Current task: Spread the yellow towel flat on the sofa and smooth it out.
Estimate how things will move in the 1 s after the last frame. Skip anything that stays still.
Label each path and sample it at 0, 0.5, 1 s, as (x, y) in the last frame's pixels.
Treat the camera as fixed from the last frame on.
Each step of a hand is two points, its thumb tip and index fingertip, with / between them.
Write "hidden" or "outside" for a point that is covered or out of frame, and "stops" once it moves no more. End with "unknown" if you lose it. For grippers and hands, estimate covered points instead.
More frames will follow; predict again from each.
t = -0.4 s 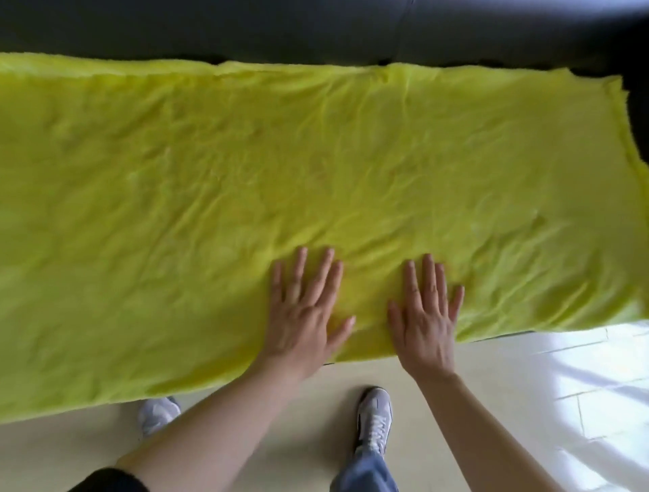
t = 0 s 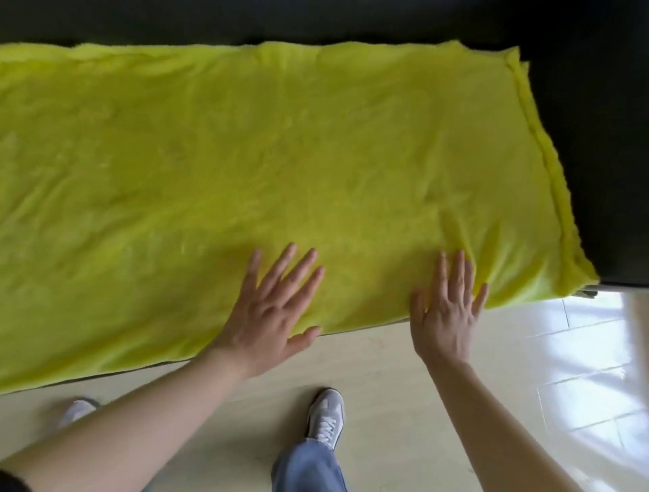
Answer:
yellow towel: (182, 198) (218, 200) (81, 223)
left hand: (319, 324)/(316, 265) (383, 311)/(367, 257) (40, 365)/(50, 330)
right hand: (420, 286)/(444, 255) (536, 269)/(569, 262) (183, 310)/(228, 250)

